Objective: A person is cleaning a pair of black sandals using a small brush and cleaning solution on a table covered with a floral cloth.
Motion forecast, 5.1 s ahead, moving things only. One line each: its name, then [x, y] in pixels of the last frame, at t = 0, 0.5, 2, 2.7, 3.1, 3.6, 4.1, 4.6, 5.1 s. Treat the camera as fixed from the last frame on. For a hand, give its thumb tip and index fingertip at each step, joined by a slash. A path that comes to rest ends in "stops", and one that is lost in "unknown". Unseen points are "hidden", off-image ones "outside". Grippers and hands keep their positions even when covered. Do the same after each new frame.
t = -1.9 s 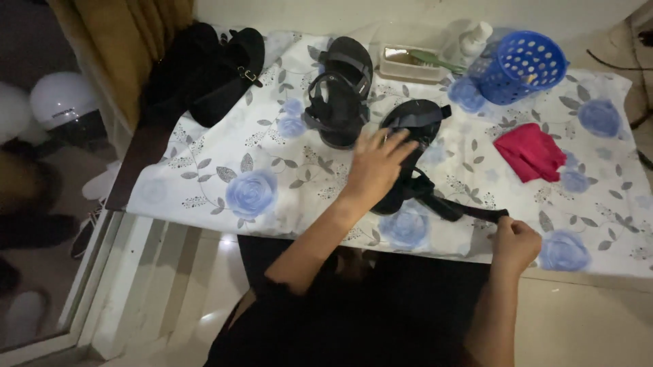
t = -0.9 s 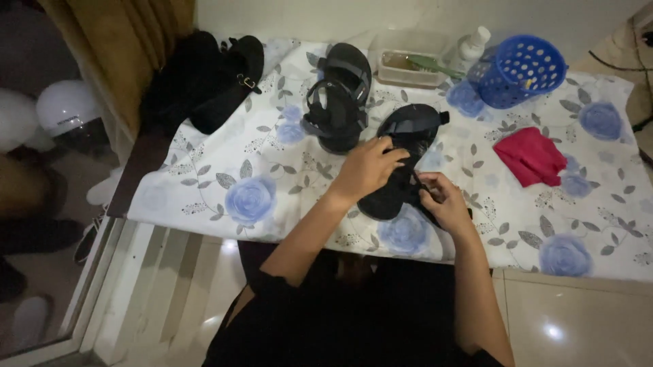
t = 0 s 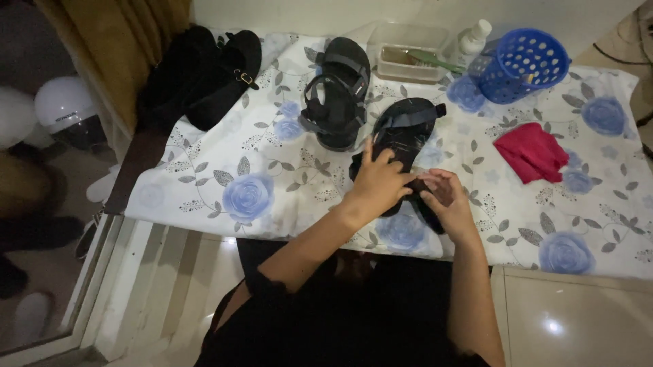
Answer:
small green brush: [434, 61] [434, 61] [445, 65] [403, 178] [402, 172] [417, 149] [399, 165] [411, 151] [411, 173]
left hand: [411, 191]/[409, 178] [393, 188]/[390, 173] [391, 222]/[393, 196] [380, 216]/[385, 202] [374, 209]/[379, 193] [374, 210]/[378, 194] [371, 211]/[378, 197] [374, 213]/[378, 197] [373, 211]/[374, 192]
right hand: [416, 193]/[428, 172] [422, 183]/[423, 155] [444, 89]/[455, 65] [418, 193]/[411, 189] [416, 183]/[417, 186] [419, 167]/[416, 162] [402, 184]/[400, 181] [414, 171]/[413, 167] [423, 190]/[423, 187]

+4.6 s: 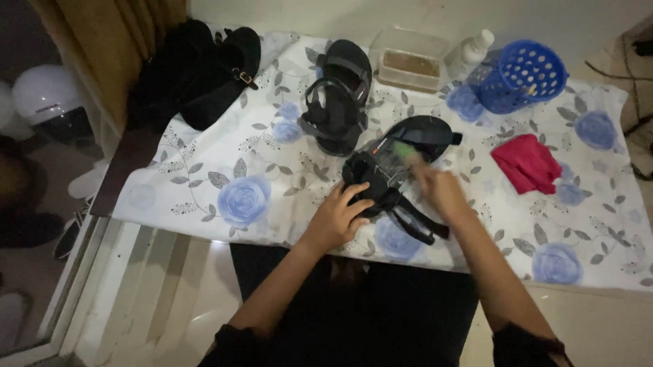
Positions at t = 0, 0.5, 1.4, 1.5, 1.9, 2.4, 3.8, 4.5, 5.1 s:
small green brush: [411, 158] [410, 180] [399, 171] [400, 180] [405, 166] [411, 156] [407, 155] [425, 165] [390, 136]
left hand: [371, 219]/[376, 203] [370, 217]/[372, 199] [372, 219]/[368, 199] [372, 220]/[368, 199] [371, 220]/[369, 199] [371, 220]/[369, 199] [372, 218]/[367, 199] [374, 145]/[368, 144] [355, 131]/[352, 136]
right hand: [412, 179]/[412, 174] [420, 197]/[420, 194] [412, 199]/[413, 193] [411, 199]/[412, 192] [413, 183]/[411, 177] [410, 173]/[408, 172] [415, 179]/[414, 172] [432, 185]/[430, 165] [395, 157]/[391, 154]

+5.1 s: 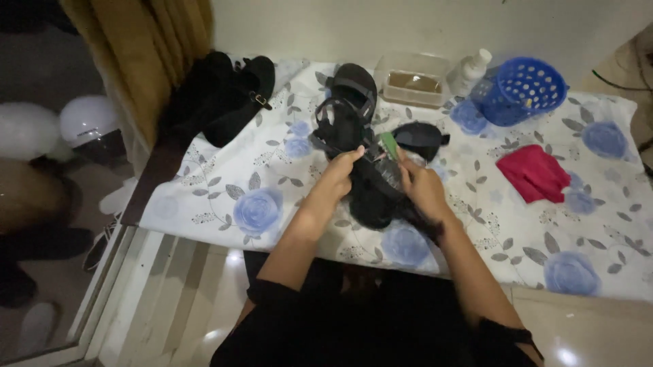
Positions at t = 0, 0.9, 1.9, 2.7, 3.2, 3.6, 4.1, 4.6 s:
small green brush: [393, 151] [391, 152] [374, 164] [385, 162] [371, 168] [384, 172] [446, 164] [411, 161]
left hand: [361, 148]/[359, 153] [367, 149]/[372, 157] [363, 152]/[369, 155] [366, 152]/[369, 154] [357, 151]/[368, 157] [360, 152]/[368, 158] [384, 151]/[382, 146] [404, 157]/[405, 146]
right hand: [397, 171]/[394, 168] [396, 175]/[396, 175] [390, 180]/[392, 183] [395, 188]/[398, 183] [386, 184]/[387, 183] [394, 190]/[393, 188] [447, 181]/[446, 176] [419, 187]/[419, 190]

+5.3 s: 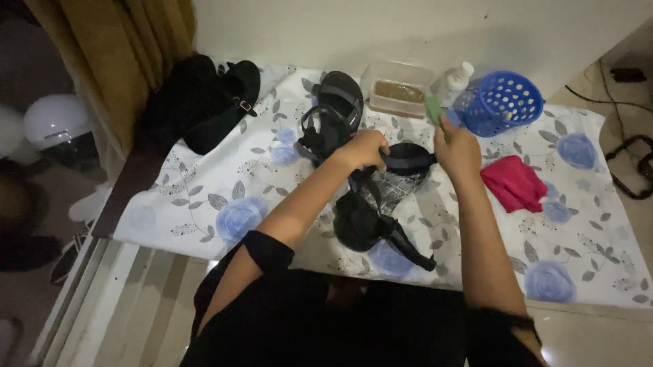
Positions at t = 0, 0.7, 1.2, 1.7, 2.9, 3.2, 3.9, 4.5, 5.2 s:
small green brush: [436, 113] [425, 81] [397, 165] [410, 165] [411, 168] [420, 163] [404, 169] [394, 174] [401, 175]
left hand: [385, 169]/[387, 156] [385, 163]/[385, 152] [386, 166]/[382, 152] [387, 168]/[384, 153] [394, 157]/[377, 155] [385, 169]/[385, 157] stops
right hand: [439, 130]/[440, 119] [430, 98]/[428, 101] [408, 189]/[409, 189] [409, 183]/[411, 192] [417, 198]/[417, 191] [417, 192]/[414, 182] [414, 195]/[413, 195] [406, 202]/[401, 203] [411, 204]/[408, 194]

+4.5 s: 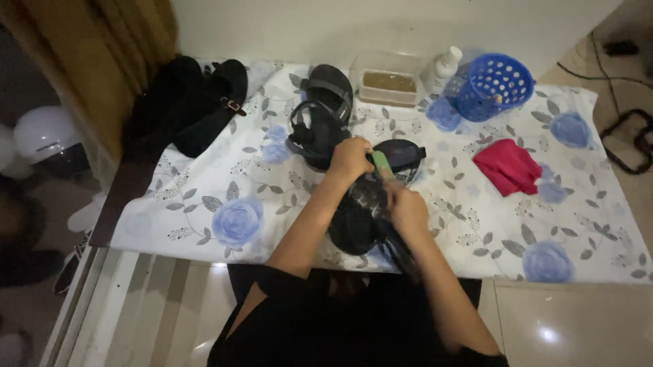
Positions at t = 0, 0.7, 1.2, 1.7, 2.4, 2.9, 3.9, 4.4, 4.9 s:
small green brush: [384, 168] [391, 169] [402, 164] [425, 161] [407, 178] [403, 179] [383, 139] [397, 148] [388, 155]
left hand: [373, 167]/[372, 151] [373, 165]/[373, 153] [377, 157]/[371, 149] [374, 169]/[369, 160] [385, 158]/[385, 166] [372, 135]/[369, 131] [388, 157]/[378, 145] [382, 152]/[380, 147] [383, 152]/[380, 152]
right hand: [397, 195]/[392, 197] [402, 198]/[399, 188] [407, 193]/[403, 175] [420, 191]/[418, 188] [412, 190]/[412, 177] [408, 197]/[405, 183] [390, 147]/[387, 138] [407, 167]/[401, 148] [395, 173]/[390, 159]

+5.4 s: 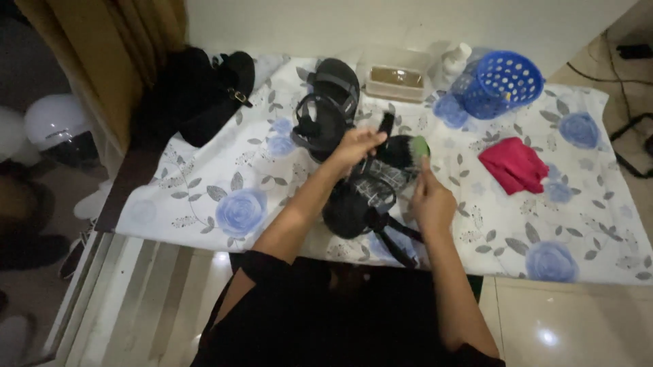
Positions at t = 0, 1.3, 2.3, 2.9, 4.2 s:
small green brush: [421, 154] [376, 157] [420, 152] [397, 182] [372, 185]
left hand: [385, 137]/[380, 143] [362, 137]/[361, 147] [370, 140]/[359, 134] [361, 226]/[346, 213] [361, 226]/[346, 199]
right hand: [418, 185]/[417, 168] [381, 181]/[378, 157] [420, 180]/[421, 174] [404, 205]/[404, 199] [389, 203]/[395, 207]

